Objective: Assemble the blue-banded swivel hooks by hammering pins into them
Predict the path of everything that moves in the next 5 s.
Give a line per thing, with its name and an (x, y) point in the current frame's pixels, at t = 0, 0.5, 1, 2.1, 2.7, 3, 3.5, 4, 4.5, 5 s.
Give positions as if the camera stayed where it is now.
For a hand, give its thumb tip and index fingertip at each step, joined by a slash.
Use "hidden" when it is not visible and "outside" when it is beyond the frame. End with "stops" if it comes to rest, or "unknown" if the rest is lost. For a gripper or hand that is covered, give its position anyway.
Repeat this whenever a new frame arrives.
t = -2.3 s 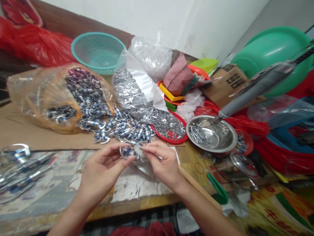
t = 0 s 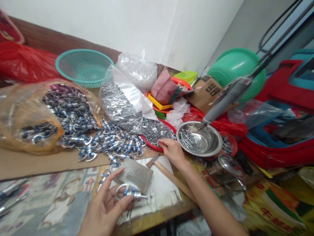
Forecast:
wooden-handled hammer: (176, 182) (176, 182) (176, 182) (172, 200) (175, 183) (177, 185) stops
blue-banded swivel hook: (132, 193) (134, 192) (127, 192) (133, 194) (135, 195) (137, 198) (136, 187) (131, 187) (133, 191) (132, 195)
left hand: (133, 189)/(123, 170) (134, 191)/(121, 170) (134, 194)/(122, 170) (135, 193)/(122, 169) (135, 197)/(124, 172) (135, 200)/(130, 185) (134, 191)/(133, 184) (136, 190)/(134, 179) (128, 190)/(128, 191) (131, 188)/(131, 187)
right hand: (159, 148)/(154, 146) (153, 150)/(150, 149) (136, 191)/(128, 190) (165, 200)/(149, 183) (164, 161)/(160, 157) (160, 141)/(161, 138) (142, 165)/(140, 166) (135, 187)/(132, 192) (142, 205)/(133, 200) (144, 198)/(130, 193)

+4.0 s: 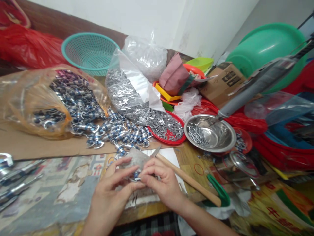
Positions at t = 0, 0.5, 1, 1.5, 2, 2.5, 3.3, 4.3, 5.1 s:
wooden-handled hammer: (185, 177) (185, 177) (185, 177) (185, 177) (185, 177) (185, 177) (182, 190) (184, 179) (184, 179)
blue-banded swivel hook: (137, 176) (138, 180) (138, 184) (140, 183) (139, 181) (138, 182) (139, 182) (139, 174) (139, 175)
left hand: (142, 179)/(139, 169) (134, 179)/(134, 179) (137, 177)/(137, 176) (141, 178)/(131, 162) (138, 180)/(121, 166) (137, 180)/(121, 166) (137, 181)/(120, 166) (134, 177)/(139, 174) (132, 177)/(135, 176)
right hand: (141, 176)/(138, 181) (148, 194)/(139, 189) (150, 187)/(136, 182) (172, 136)/(168, 137) (154, 152)/(151, 151) (134, 174)/(130, 173) (173, 187)/(158, 171) (166, 135)/(163, 134) (142, 179)/(137, 173)

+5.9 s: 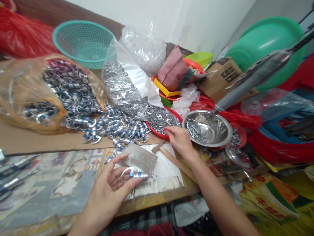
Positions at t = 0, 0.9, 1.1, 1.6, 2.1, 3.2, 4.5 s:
wooden-handled hammer: (183, 168) (183, 168) (183, 168) (184, 168) (187, 174) (178, 172) (152, 163)
right hand: (166, 136)/(162, 135) (143, 170)/(137, 174) (130, 168)/(127, 170) (167, 157)/(166, 151) (136, 164)/(136, 167) (172, 174)/(165, 162) (135, 166)/(136, 161)

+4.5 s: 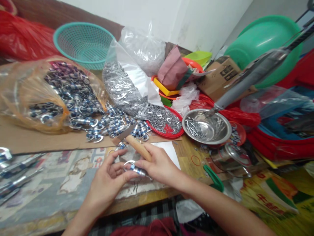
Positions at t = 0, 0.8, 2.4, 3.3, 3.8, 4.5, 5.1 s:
wooden-handled hammer: (153, 159) (180, 173) (185, 170) stops
blue-banded swivel hook: hidden hidden (102, 124) (130, 167) (136, 164) (136, 167) (139, 171)
left hand: (138, 169)/(126, 151) (138, 169)/(127, 152) (105, 124)/(99, 119) (135, 171)/(135, 163) (129, 165)/(132, 163) (134, 168)/(131, 154) (138, 168)/(125, 150)
right hand: (137, 163)/(138, 158) (169, 173)/(158, 156) (166, 122)/(164, 120) (139, 162)/(129, 153) (138, 173)/(134, 159) (138, 176)/(133, 171) (166, 130)/(163, 127)

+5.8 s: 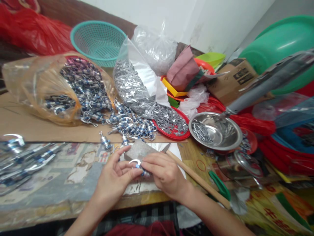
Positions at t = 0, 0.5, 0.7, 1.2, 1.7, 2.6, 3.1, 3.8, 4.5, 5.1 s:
wooden-handled hammer: (194, 176) (194, 176) (191, 173) (192, 175) (187, 179) (192, 169) stops
blue-banded swivel hook: (141, 170) (142, 170) (143, 170) (142, 170) (142, 170) hidden hidden (147, 166) (151, 170) (145, 169)
right hand: (148, 166)/(139, 167) (160, 166)/(146, 166) (176, 158)/(175, 151) (178, 165)/(177, 158) (173, 178)/(157, 161) (167, 121)/(171, 117) (168, 123)/(166, 124) (160, 168)/(149, 169) (160, 179)/(148, 176) (173, 128)/(169, 127)

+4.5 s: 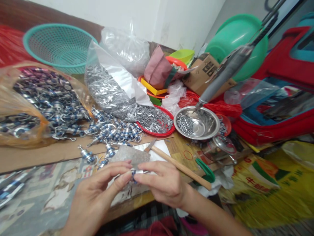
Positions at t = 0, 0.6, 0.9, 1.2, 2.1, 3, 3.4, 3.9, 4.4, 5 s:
wooden-handled hammer: (179, 165) (179, 165) (179, 165) (179, 165) (179, 165) (174, 167) (174, 177) (174, 171) (174, 165) (172, 162)
left hand: (131, 175)/(132, 174) (132, 173)/(121, 157) (132, 174)/(119, 158) (130, 174)/(118, 157) (131, 176)/(133, 171) (130, 176)/(134, 171) (130, 177)/(132, 170) (131, 175)/(122, 171) (130, 176)/(123, 168) (127, 174)/(133, 171)
right hand: (144, 180)/(133, 180) (158, 127)/(154, 126) (160, 126)/(155, 126) (149, 145)/(142, 145) (148, 172)/(135, 174) (165, 168)/(161, 159) (169, 179)/(156, 166) (170, 174)/(156, 162) (164, 163)/(159, 151) (159, 126)/(157, 127)

